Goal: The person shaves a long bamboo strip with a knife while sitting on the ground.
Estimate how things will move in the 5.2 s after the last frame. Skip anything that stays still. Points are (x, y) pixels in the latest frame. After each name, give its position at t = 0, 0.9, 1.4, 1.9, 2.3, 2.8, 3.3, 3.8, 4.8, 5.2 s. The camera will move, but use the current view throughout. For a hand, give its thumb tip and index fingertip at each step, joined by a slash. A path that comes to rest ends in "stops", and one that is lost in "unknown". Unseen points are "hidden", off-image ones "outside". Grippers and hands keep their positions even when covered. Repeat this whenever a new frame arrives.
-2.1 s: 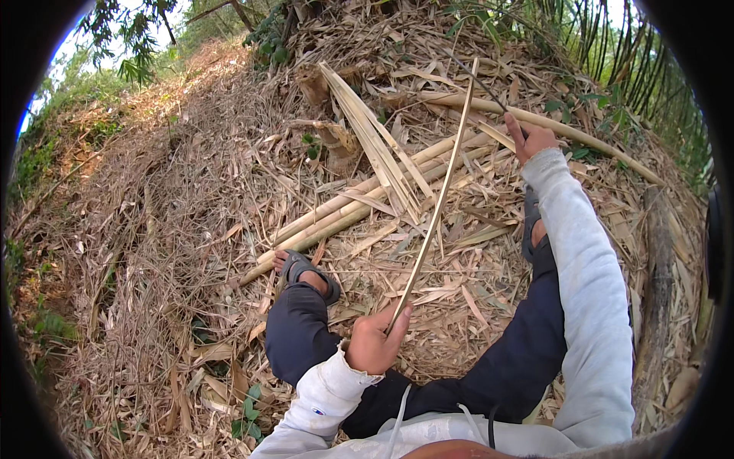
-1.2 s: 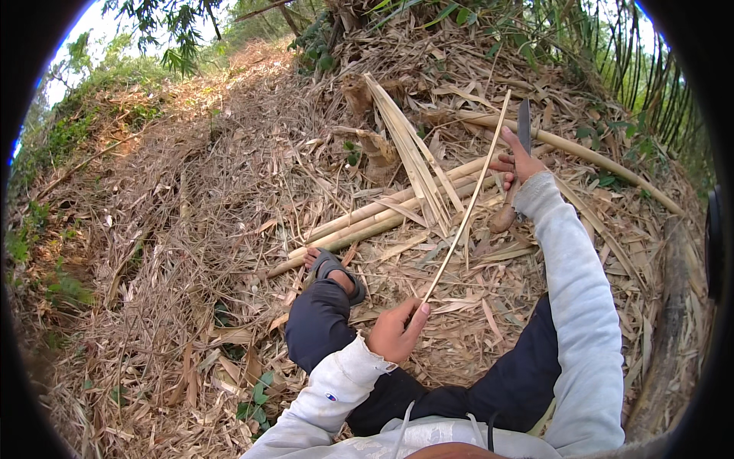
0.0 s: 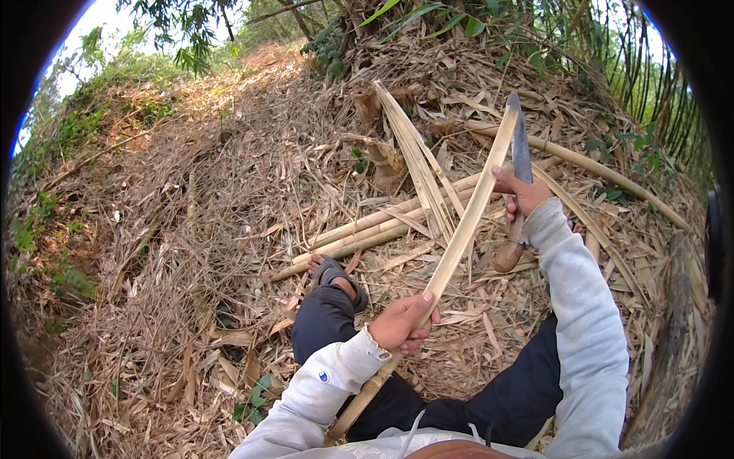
long flat bamboo strip: (451, 259) (442, 261) (420, 245) (422, 254) (426, 257) (442, 268) (432, 272) (433, 245) (508, 187) (468, 218)
large knife with wooden handle: (522, 164) (536, 138) (419, 262) (452, 200) (448, 215) (505, 152) (465, 195) (471, 172) hidden hidden
left hand: (427, 292)/(436, 322) (418, 292)/(433, 314) (402, 283)/(420, 301) (407, 292)/(417, 314) (409, 300)/(419, 325) (407, 324)/(413, 350) (401, 340)/(404, 362) (421, 322)/(424, 341) (597, 240)/(593, 266) (519, 264)/(515, 291)
right hand: (497, 168)/(497, 181) (528, 155)/(517, 169) (440, 279)/(462, 255) (471, 225)/(491, 225) (470, 234)/(493, 229) (515, 185)/(529, 193) (495, 207)/(515, 206) (464, 214)/(486, 227) (451, 255)/(457, 243) (443, 254)/(458, 245)

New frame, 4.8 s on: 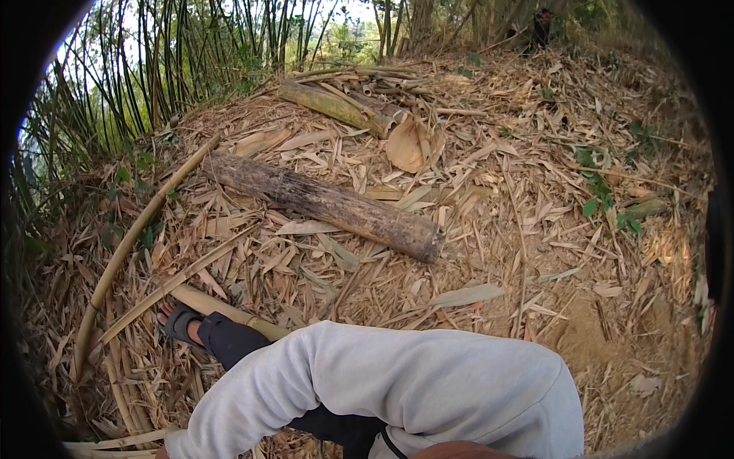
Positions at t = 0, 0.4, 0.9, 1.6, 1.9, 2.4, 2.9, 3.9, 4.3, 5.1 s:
long flat bamboo strip: (120, 442) outside outside outside outside outside outside outside outside outside
large knife with wooden handle: hidden hidden outside outside (98, 441) outside outside outside outside outside
left hand: (161, 331)/(186, 340) (191, 432)/(218, 435) outside outside outside outside outside outside outside outside
right hand: outside outside outside outside/(165, 422) (120, 446)/(147, 432) outside outside outside outside outside

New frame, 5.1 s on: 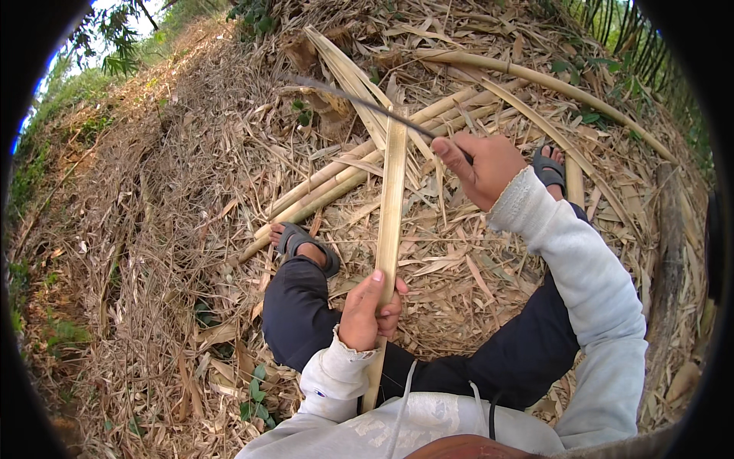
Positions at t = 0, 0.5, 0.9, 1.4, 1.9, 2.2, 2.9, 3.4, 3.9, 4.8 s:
long flat bamboo strip: (387, 252) (387, 253) (393, 256) (391, 257) (390, 259) (396, 263) (412, 258) (411, 272) (429, 277) (401, 224)
large knife with wooden handle: (401, 120) (395, 193) (401, 142) (403, 189) (396, 195) (433, 106) (418, 168) (460, 139) (504, 105) (399, 250)
left hand: (376, 269)/(403, 288) (376, 275)/(397, 296) (381, 272)/(400, 294) (382, 279)/(397, 303) (382, 284)/(396, 304) (389, 283)/(405, 302) (398, 282)/(417, 304) (398, 282)/(420, 301) (392, 335)/(407, 358) (391, 262)/(406, 277)
right hand: (433, 155)/(463, 167) (421, 190)/(453, 170) (421, 169)/(453, 158) (432, 180)/(467, 164) (430, 183)/(463, 168) (464, 126)/(485, 134) (445, 185)/(477, 187) (427, 147)/(448, 173) (472, 101)/(475, 126) (421, 256)/(455, 226)

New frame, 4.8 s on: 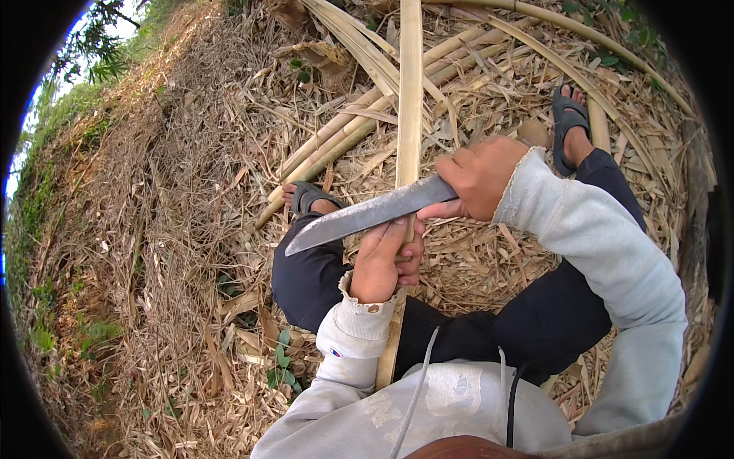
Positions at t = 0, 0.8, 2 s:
long flat bamboo strip: (407, 170) (398, 193) (397, 186)
large knife with wooden handle: (407, 200) (413, 113) (443, 29)
left hand: (399, 214)/(418, 230) (391, 227)/(408, 243) (395, 231)/(406, 250)
right hand: (432, 205)/(469, 169) (432, 136)/(473, 123) (459, 60)/(489, 58)

